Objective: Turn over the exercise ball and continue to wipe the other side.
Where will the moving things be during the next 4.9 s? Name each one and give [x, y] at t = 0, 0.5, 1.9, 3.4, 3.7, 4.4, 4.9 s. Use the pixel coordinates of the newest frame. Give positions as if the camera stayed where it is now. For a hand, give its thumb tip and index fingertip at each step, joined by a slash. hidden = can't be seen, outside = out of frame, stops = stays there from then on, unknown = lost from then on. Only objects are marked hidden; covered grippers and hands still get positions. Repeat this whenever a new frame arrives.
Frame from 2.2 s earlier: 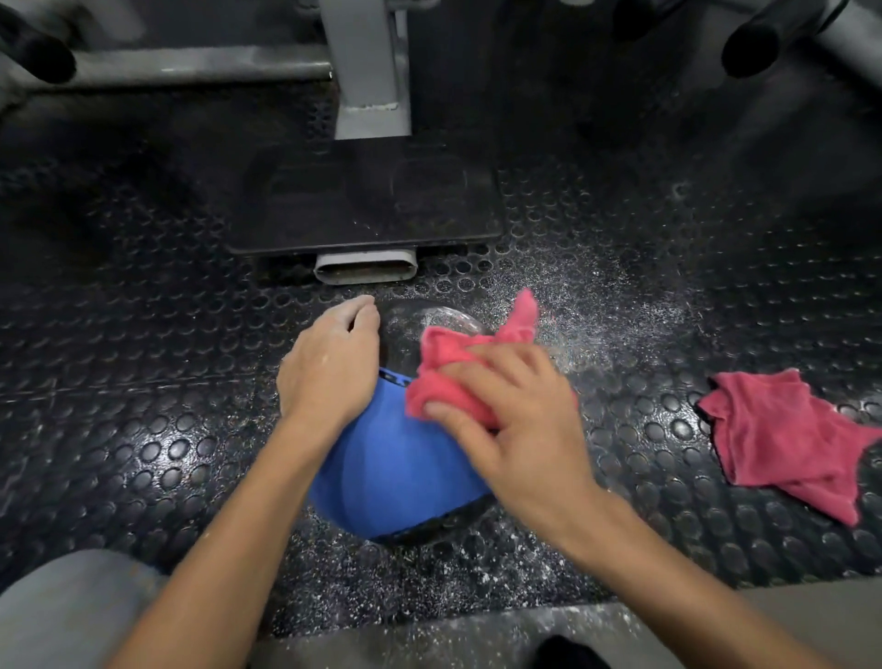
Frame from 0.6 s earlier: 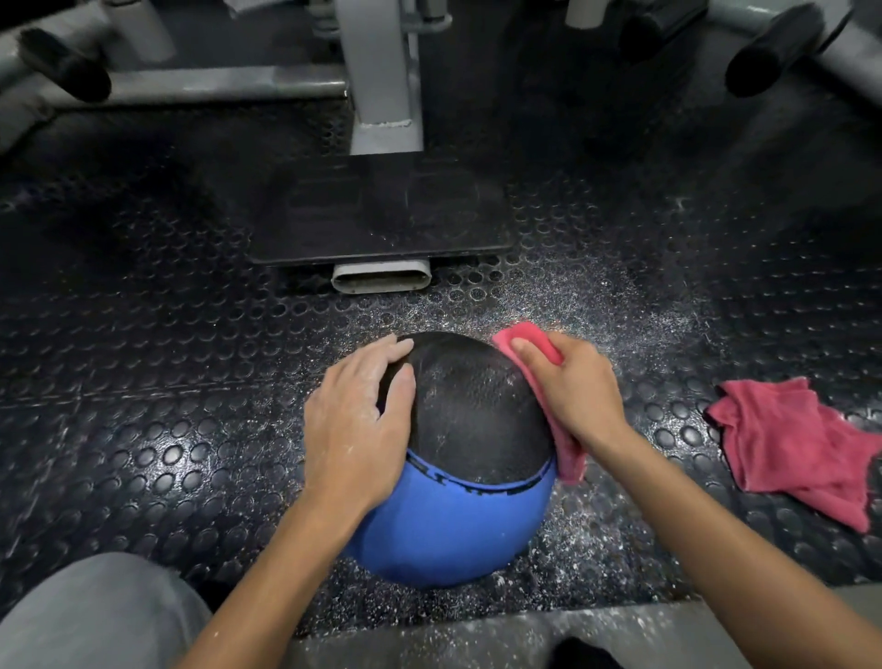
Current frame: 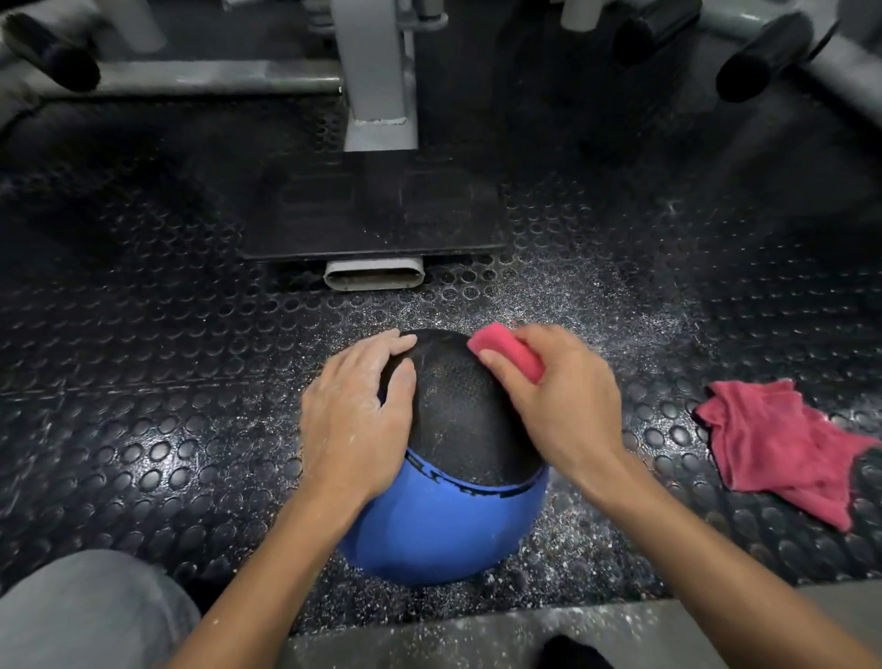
blue and black medicine ball: [430, 458] [435, 458] [369, 430] [356, 360] [363, 350] [389, 324] [377, 323]
pink cleaning cloth: [510, 356] [510, 357] [535, 325] [384, 306] [411, 251] [442, 268] [477, 297]
left hand: [406, 362]/[420, 331] [424, 359]/[425, 331] [338, 352]/[358, 312] [312, 254]/[319, 265] [337, 270]/[333, 239] [373, 214]/[351, 213] [348, 213]/[310, 227]
right hand: [479, 343]/[495, 339] [477, 347]/[490, 332] [514, 297]/[502, 288] [354, 319]/[368, 300] [389, 249]/[400, 236] [422, 277]/[431, 263] [459, 252]/[459, 274]

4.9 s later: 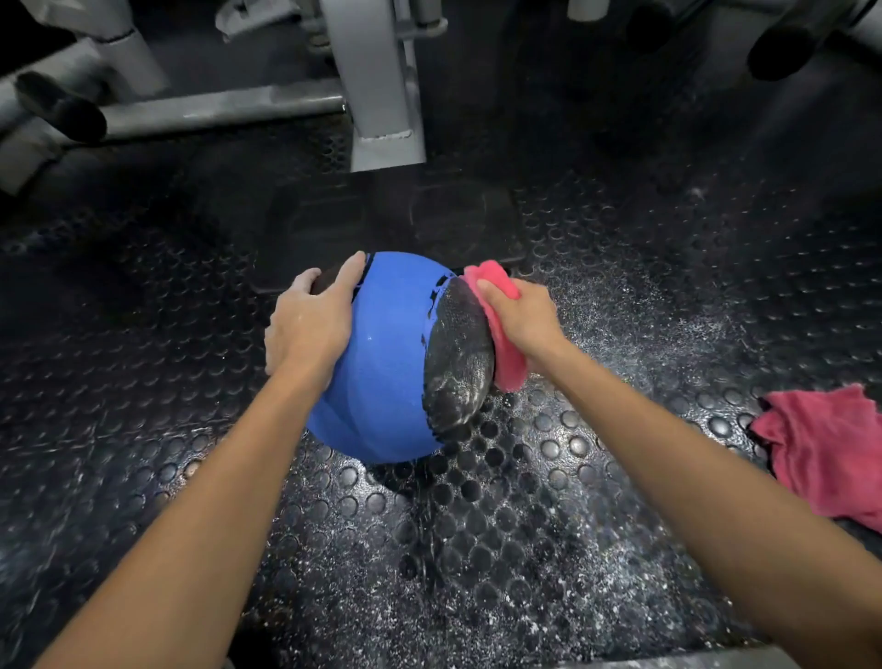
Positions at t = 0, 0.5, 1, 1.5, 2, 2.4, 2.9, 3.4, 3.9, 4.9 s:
blue and black medicine ball: [394, 359] [379, 377] [355, 482] [370, 517] [410, 518] [423, 580] [395, 565] [393, 503] [400, 431] [381, 372]
pink cleaning cloth: [499, 323] [510, 361] [435, 304] [366, 506] [425, 449] [467, 393] [489, 412] [486, 414] [471, 343] [384, 298]
left hand: [355, 249]/[318, 263] [324, 295]/[294, 286] [252, 381]/[275, 385] [284, 422]/[299, 392] [352, 401]/[345, 368] [380, 504]/[391, 437] [314, 482]/[331, 422] [386, 492]/[389, 400] [378, 341]/[387, 308] [328, 273]/[341, 265]
right hand: [475, 277]/[478, 299] [486, 329]/[488, 346] [406, 242]/[392, 261] [360, 578]/[316, 556] [426, 483]/[397, 453] [438, 384]/[440, 383] [444, 380]/[457, 395] [442, 384]/[436, 348] [424, 315]/[409, 276] [350, 331]/[351, 329]

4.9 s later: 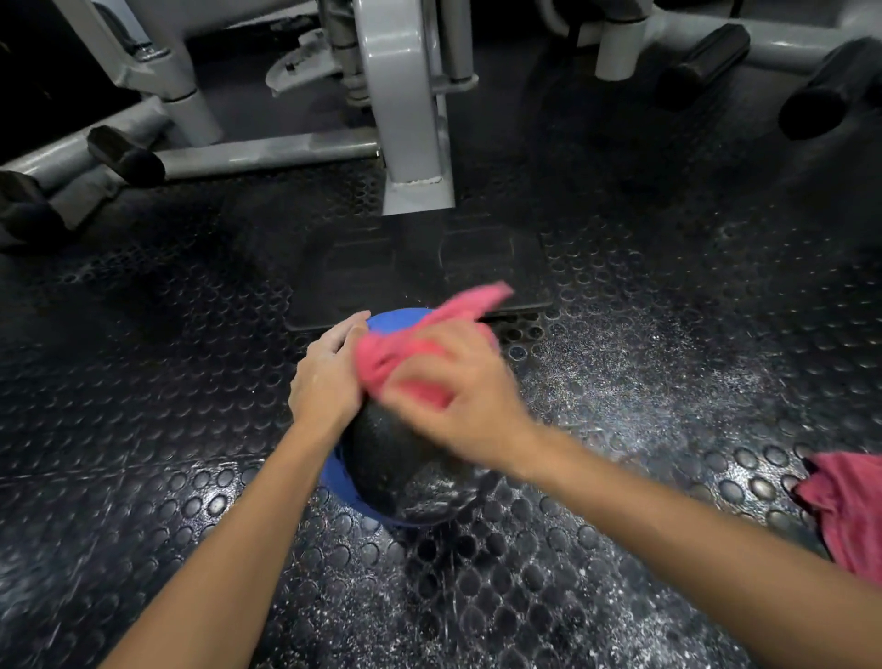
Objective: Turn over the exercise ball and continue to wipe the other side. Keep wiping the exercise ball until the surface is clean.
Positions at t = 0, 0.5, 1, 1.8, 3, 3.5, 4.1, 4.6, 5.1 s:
blue and black medicine ball: [411, 419] [423, 414] [427, 413] [427, 412] [429, 384] [419, 384] [415, 445] [398, 473] [396, 488]
pink cleaning cloth: [420, 350] [456, 322] [468, 328] [490, 335] [461, 390] [469, 423] [580, 262] [443, 481] [473, 496]
left hand: [365, 321]/[375, 311] [367, 316]/[371, 302] [363, 320]/[365, 306] [379, 336]/[373, 313] [378, 290]/[387, 284] [352, 307]/[375, 325] [417, 310]/[393, 290] [379, 353]/[382, 338] [344, 400]/[328, 379]
right hand: [386, 383]/[386, 380] [434, 333]/[433, 339] [447, 339]/[448, 343] [472, 323]/[467, 324] [434, 418]/[441, 411] [449, 464]/[450, 453] [541, 200]/[546, 191] [402, 468]/[437, 404] [467, 403]/[464, 392]

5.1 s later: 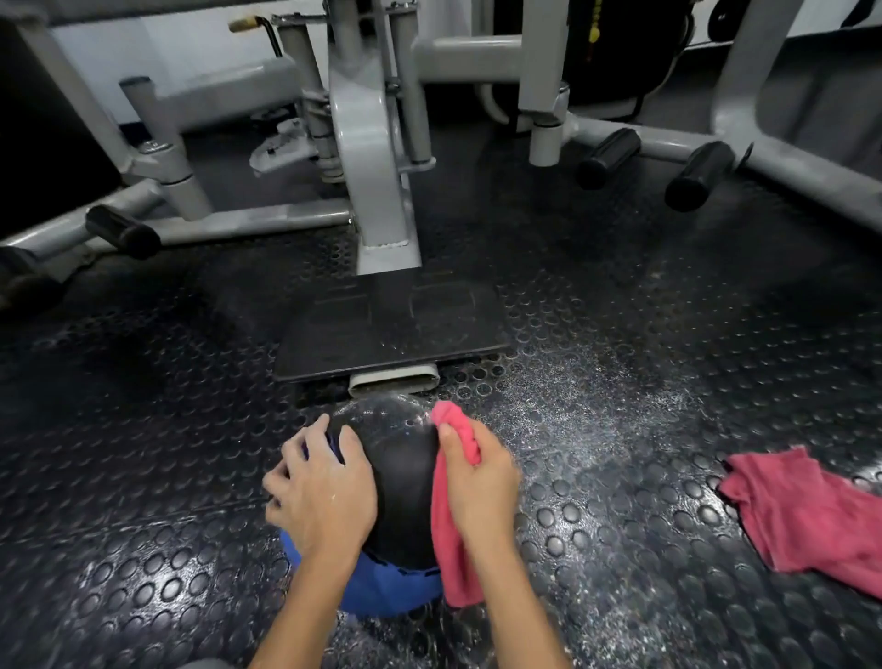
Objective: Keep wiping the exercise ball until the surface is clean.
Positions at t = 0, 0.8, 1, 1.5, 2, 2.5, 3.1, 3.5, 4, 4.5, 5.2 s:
blue and black medicine ball: [386, 505] [389, 518] [399, 533] [436, 535] [425, 520] [424, 511] [417, 518] [420, 523] [426, 533] [425, 537] [417, 525]
pink cleaning cloth: [452, 502] [450, 461] [493, 533] [564, 557] [528, 524] [515, 498] [515, 515] [496, 505] [502, 514] [521, 511] [471, 482]
left hand: [340, 429]/[323, 415] [317, 446]/[314, 423] [345, 473]/[331, 436] [415, 468]/[413, 426] [384, 427]/[389, 402] [387, 416]/[390, 395] [376, 428]/[382, 404] [383, 436]/[386, 412] [385, 458]/[385, 422] [378, 461]/[383, 422] [375, 439]/[380, 413]
right hand: [443, 424]/[440, 417] [390, 477]/[382, 457] [487, 459]/[482, 462] [567, 501]/[571, 499] [522, 485]/[512, 476] [510, 472]/[518, 459] [506, 480]/[525, 457] [493, 472]/[516, 457] [498, 474]/[527, 470] [516, 483]/[533, 479] [447, 492]/[451, 477]

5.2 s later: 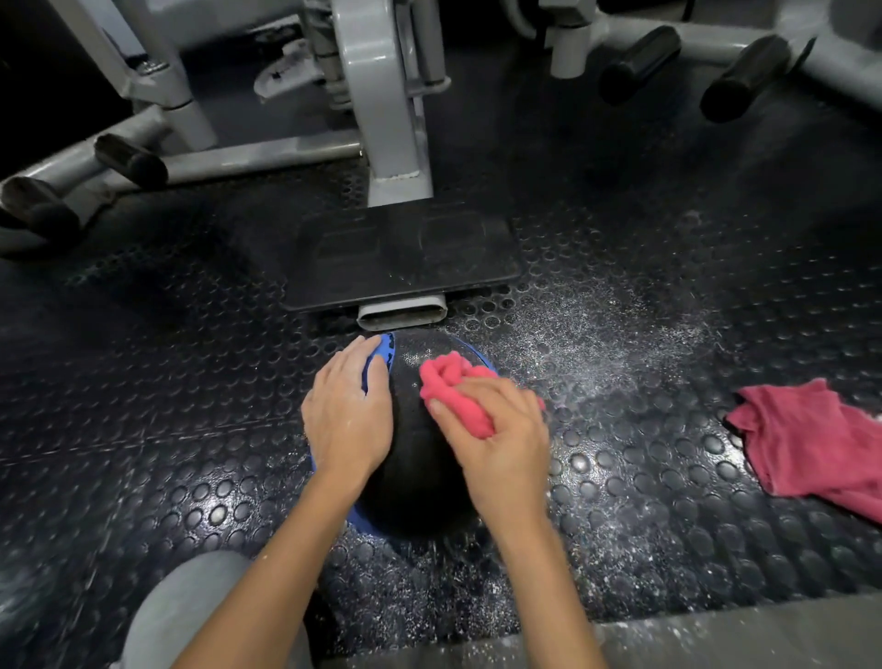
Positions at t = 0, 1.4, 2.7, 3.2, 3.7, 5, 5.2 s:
blue and black medicine ball: [413, 435] [419, 440] [456, 437] [454, 435] [448, 420] [457, 445] [451, 445]
pink cleaning cloth: [462, 392] [401, 409] [515, 405] [539, 398] [548, 439] [552, 429] [530, 420]
left hand: [371, 354]/[378, 331] [378, 365]/[393, 339] [460, 349]/[471, 330] [460, 347]/[476, 332] [438, 322]/[455, 311] [465, 376]/[477, 352] [460, 374]/[475, 351]
right hand: [436, 398]/[443, 387] [366, 411]/[384, 394] [509, 354]/[522, 360] [542, 351]/[550, 365] [543, 400]/[550, 401] [547, 377]/[543, 370] [518, 378]/[514, 368]

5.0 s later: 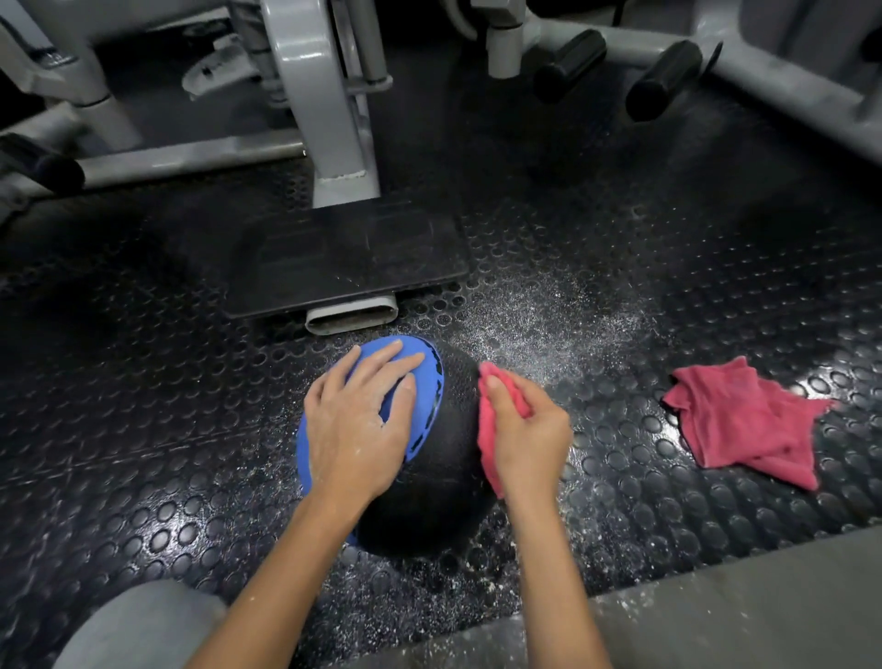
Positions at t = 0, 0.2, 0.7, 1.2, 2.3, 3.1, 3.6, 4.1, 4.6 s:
blue and black medicine ball: [402, 444] [397, 445] [395, 448] [393, 469] [368, 487] [397, 486] [395, 506] [319, 489] [328, 497]
pink cleaning cloth: [496, 421] [474, 414] [503, 417] [509, 439] [410, 419] [487, 435] [534, 470] [387, 431] [426, 430]
left hand: [406, 375]/[420, 350] [401, 373]/[418, 349] [395, 376]/[414, 355] [371, 409]/[396, 386] [324, 408]/[336, 372] [398, 399]/[400, 361] [368, 431]/[407, 397] [280, 434]/[275, 389] [309, 449]/[307, 408]
right hand: [489, 371]/[485, 364] [459, 373]/[456, 364] [482, 380]/[478, 376] [495, 385]/[491, 385] [378, 386]/[385, 379] [413, 380]/[420, 368] [527, 398]/[525, 407] [375, 392]/[369, 378] [395, 383]/[397, 380]

